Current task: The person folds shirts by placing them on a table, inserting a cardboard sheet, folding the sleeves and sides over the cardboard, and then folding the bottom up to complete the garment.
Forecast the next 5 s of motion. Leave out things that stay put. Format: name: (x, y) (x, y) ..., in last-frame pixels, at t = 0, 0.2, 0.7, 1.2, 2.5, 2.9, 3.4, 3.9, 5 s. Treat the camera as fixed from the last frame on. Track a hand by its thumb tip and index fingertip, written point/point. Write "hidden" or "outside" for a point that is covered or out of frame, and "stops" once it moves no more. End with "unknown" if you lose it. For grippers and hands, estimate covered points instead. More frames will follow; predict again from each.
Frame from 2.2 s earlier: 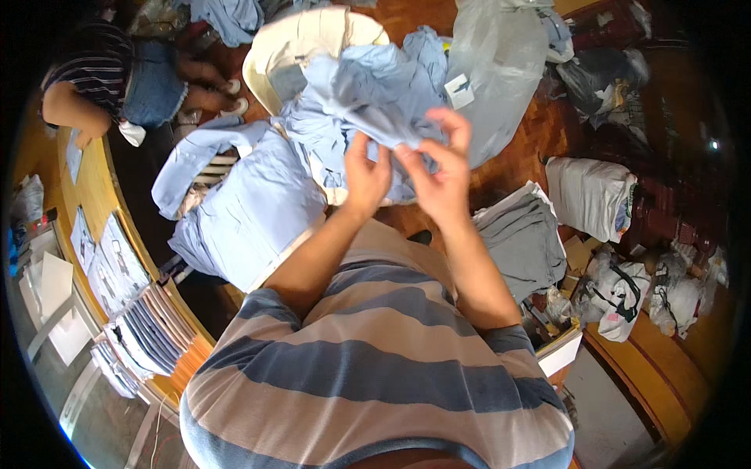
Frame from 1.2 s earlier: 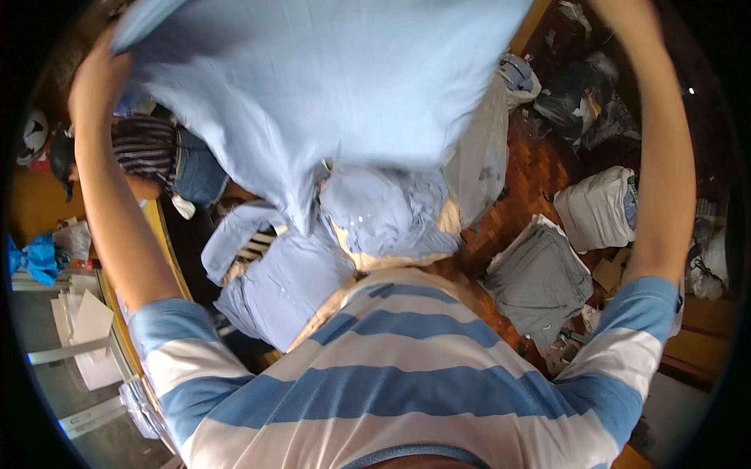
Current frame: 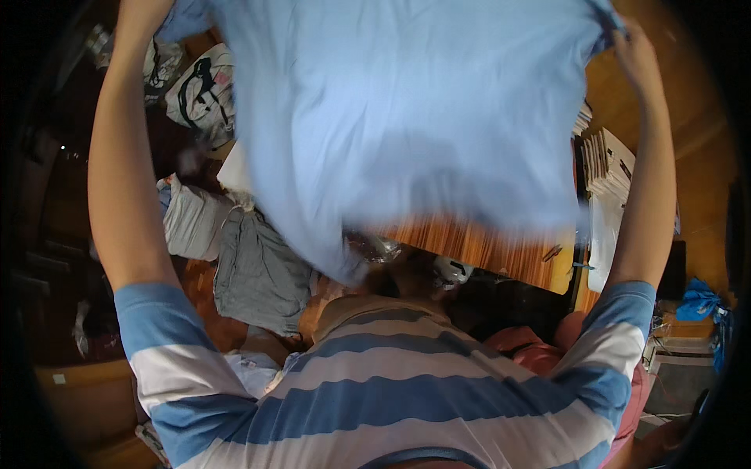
light blue long-sleeved shirt: (405, 117) (405, 17) (412, 146) (405, 173) (418, 167) (424, 167) (430, 179) (433, 162) (441, 165)
left hand: outside outside (306, 198)/(313, 197) (295, 204)/(283, 217) (315, 213)/(306, 219) (358, 164)/(352, 143) (384, 120)/(384, 110) (352, 163)/(355, 132) (375, 159)/(366, 151)
right hand: (610, 28)/(609, 18) (645, 43)/(643, 28) (504, 258)/(505, 246) (498, 269)/(495, 272) (515, 260)/(514, 268) (496, 210)/(509, 196) (500, 158)/(510, 147) (510, 190)/(526, 180) (403, 170)/(406, 167)

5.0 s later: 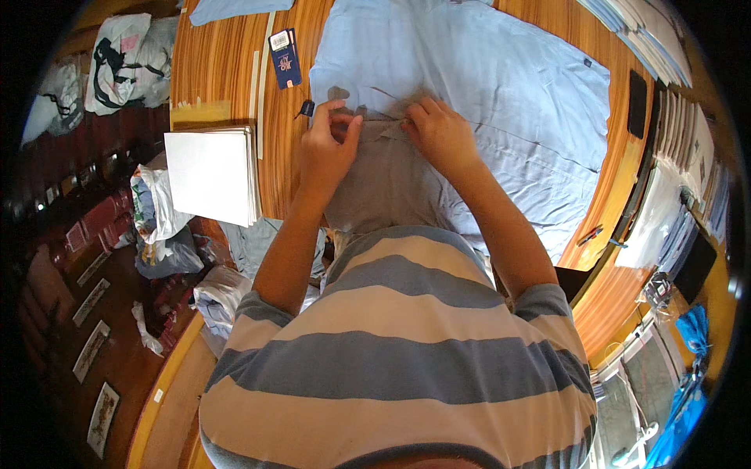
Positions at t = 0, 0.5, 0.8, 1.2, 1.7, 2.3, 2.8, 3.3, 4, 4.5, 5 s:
light blue long-sleeved shirt: (469, 117) (464, 109) (471, 113) (472, 119) (477, 120) (471, 116) (471, 115) (471, 117) (475, 119) (470, 128) (452, 136)
left hand: (360, 121)/(342, 106) (381, 105)/(366, 73) (403, 117)/(403, 77) (390, 106)/(391, 84) (394, 146)/(402, 123) (383, 137)/(380, 119) (378, 136)/(376, 121) (374, 132)/(375, 118) (374, 132)/(372, 118) (362, 141)/(370, 78) (340, 133)/(340, 71)
right hand: (407, 124)/(413, 117) (419, 128)/(426, 119) (419, 131)/(426, 122) (421, 136)/(430, 125) (428, 136)/(434, 125) (425, 138)/(433, 127) (430, 135)/(436, 126) (427, 136)/(435, 124) (426, 137)/(435, 124) (416, 145)/(420, 115) (563, 159)/(588, 141)

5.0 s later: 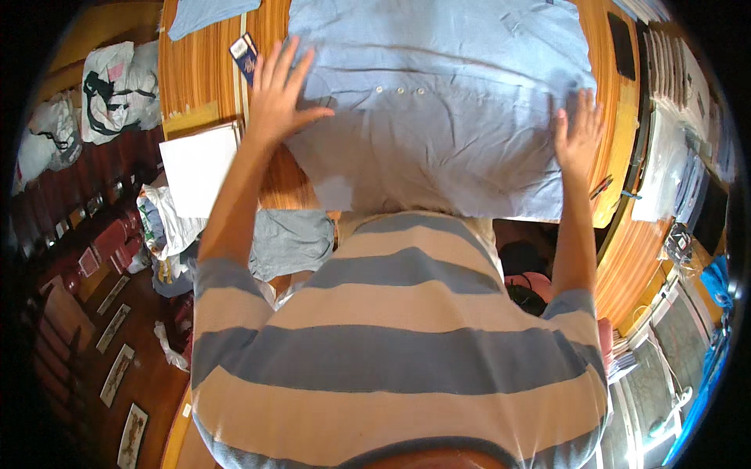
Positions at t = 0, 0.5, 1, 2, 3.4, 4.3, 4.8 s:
light blue long-sleeved shirt: (440, 100) (460, 106) (456, 100) (439, 105) (446, 102) (446, 114) (441, 118)
thread snips: (601, 186) (600, 184) (567, 157) (413, 77) (473, 77) (443, 86) (444, 88)
left hand: (327, 113)/(316, 51) (350, 123)/(345, 103) (372, 94)/(369, 90) (374, 89)/(371, 83) (410, 90)/(430, 84) (423, 82)/(425, 74) (425, 82)/(425, 75)
right hand: (559, 111)/(582, 90) (617, 165)/(622, 173) (593, 127)/(599, 124) (417, 90)/(423, 77) (467, 85)/(476, 73) (439, 96)/(446, 91) (444, 97)/(449, 89)

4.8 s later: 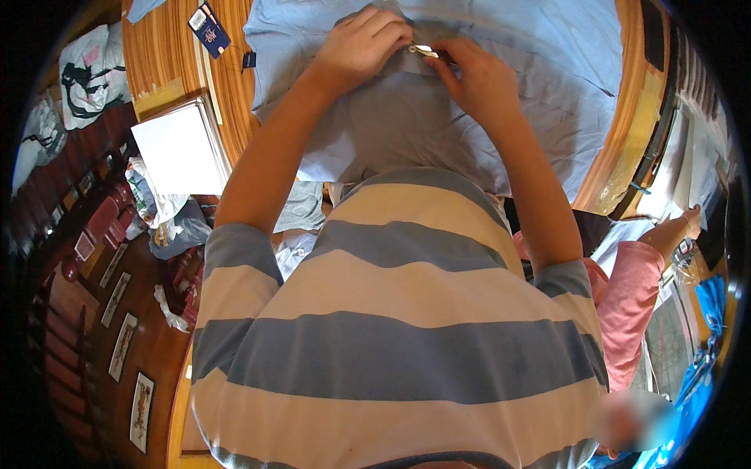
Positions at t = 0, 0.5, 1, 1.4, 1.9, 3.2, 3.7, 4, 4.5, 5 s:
light blue long-sleeved shirt: (428, 82) (428, 81) (443, 64) (443, 64) (438, 49) (414, 42) (415, 50) (423, 54) (429, 147) hidden
thread snips: (427, 52) (426, 51) (632, 151) (629, 140) stops
left hand: (406, 42)/(406, 35) (407, 39)/(403, 31) (299, 248)/(297, 245) (301, 95)/(274, 63) (340, 172)/(335, 156) (287, 155)/(282, 143) (305, 142)/(274, 135) (274, 147)/(263, 139) (75, 243)/(84, 213) unknown
right hand: (432, 59)/(438, 50) (426, 55)/(432, 46) (629, 134)/(640, 135) (598, 112)/(618, 103) (581, 179)/(582, 182) (552, 162)/(561, 154) (555, 178)/(574, 160) (540, 159)/(553, 159) (646, 190)/(642, 174) unknown

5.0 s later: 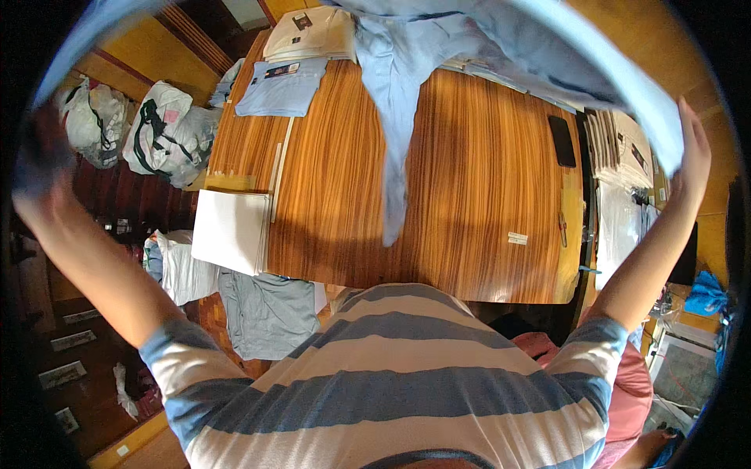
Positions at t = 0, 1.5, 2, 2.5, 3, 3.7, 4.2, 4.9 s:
light blue long-sleeved shirt: (422, 35) (420, 210) (434, 198) (419, 201) (398, 197) (431, 209) (415, 190) (415, 190)
right hand: (675, 106)/(671, 101) (495, 161)/(507, 157) (509, 159)/(518, 147) (497, 171)/(508, 155) (405, 89)/(404, 76) (499, 163)/(517, 145) (506, 224)/(520, 203) (280, 251)/(267, 217)

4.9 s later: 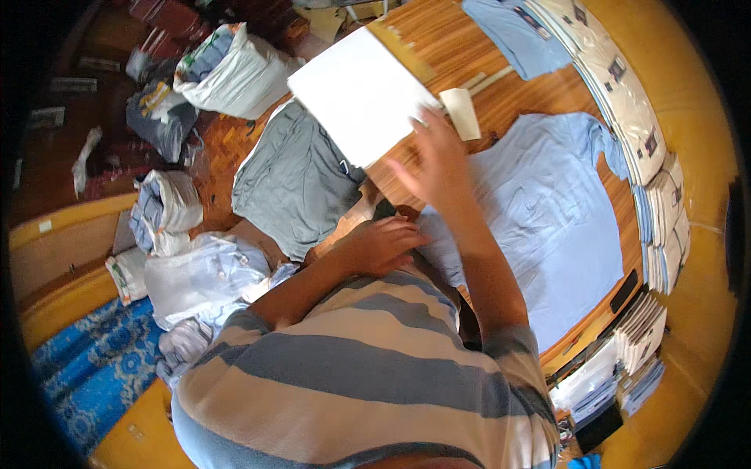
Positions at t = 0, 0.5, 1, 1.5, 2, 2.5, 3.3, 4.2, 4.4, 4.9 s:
light blue long-sleeved shirt: (540, 223) (540, 223) (540, 223) (540, 223) (540, 223) (540, 223) (540, 223) (501, 238) (500, 242) (538, 222)
cardboard sheet: (358, 96) (332, 101) (542, 279) (532, 310) (507, 188) (499, 189) (495, 183) (483, 175) stops
left hand: (404, 260)/(424, 236) (274, 150)/(247, 114) (534, 221)/(548, 194) (477, 168)/(499, 141) (439, 199)/(455, 167) (440, 198)/(454, 169) (437, 196)/(451, 176) (390, 233)/(390, 218) (366, 235)/(370, 227) (482, 130)/(471, 121)
right hand: (404, 167)/(425, 126) (356, 165)/(357, 156) (540, 318)/(542, 311) (527, 344)/(530, 336) (523, 226)/(521, 220) (514, 227)/(512, 224) (516, 220)/(513, 223) (513, 355)/(503, 354) (505, 356)/(496, 356) (572, 320)/(563, 318)

